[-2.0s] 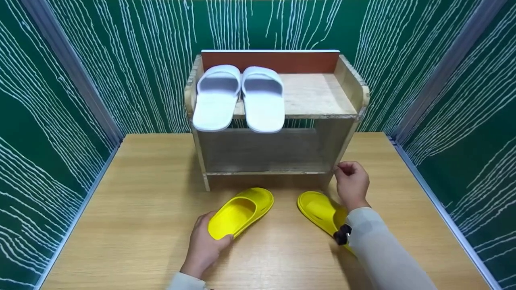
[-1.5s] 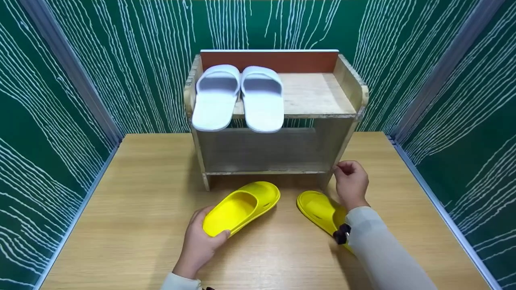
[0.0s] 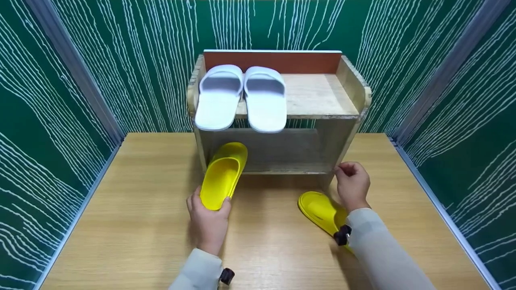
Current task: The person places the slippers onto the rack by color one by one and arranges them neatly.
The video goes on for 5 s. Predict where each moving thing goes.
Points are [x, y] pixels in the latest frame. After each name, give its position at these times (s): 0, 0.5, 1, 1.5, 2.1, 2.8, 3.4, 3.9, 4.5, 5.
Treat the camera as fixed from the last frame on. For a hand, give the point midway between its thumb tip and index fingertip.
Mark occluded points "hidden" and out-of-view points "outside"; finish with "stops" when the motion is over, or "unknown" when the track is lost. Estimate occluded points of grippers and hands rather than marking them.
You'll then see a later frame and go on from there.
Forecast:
yellow slipper: [224, 175] [224, 169] [225, 163] [225, 160] [225, 161] [226, 154] stops
left hand: [226, 191] [231, 186] [231, 179] [233, 176] [229, 185] [232, 176] [230, 175] [217, 176] [209, 170] [211, 166]
right hand: [348, 165] [348, 165] [348, 166] [348, 165] [348, 165] [348, 166] [347, 166] [348, 166] [346, 167] [355, 175]

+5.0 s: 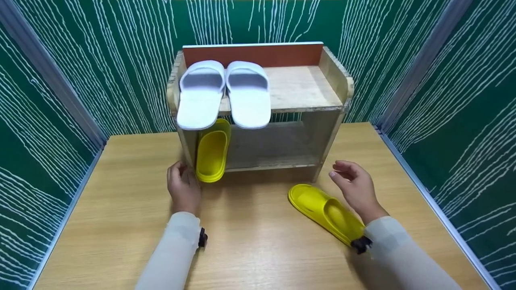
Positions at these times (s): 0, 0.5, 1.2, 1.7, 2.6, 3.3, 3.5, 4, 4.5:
yellow slipper: [327, 213] [327, 213] [327, 213] [327, 213] [326, 213] [328, 212] [329, 212] [325, 208] [313, 197]
right hand: [342, 165] [363, 182] [360, 207] [355, 219] [358, 228] [359, 223] [359, 221] [357, 216] [347, 205]

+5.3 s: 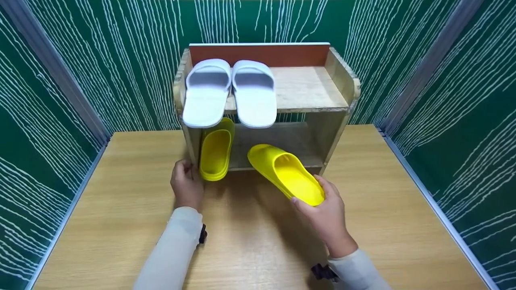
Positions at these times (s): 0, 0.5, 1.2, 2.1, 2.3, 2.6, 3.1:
yellow slipper: [285, 174] [273, 167] [261, 160] [256, 155] stops
right hand: [315, 186] [298, 178] [280, 172] [269, 171] [274, 173] [281, 179] [276, 180]

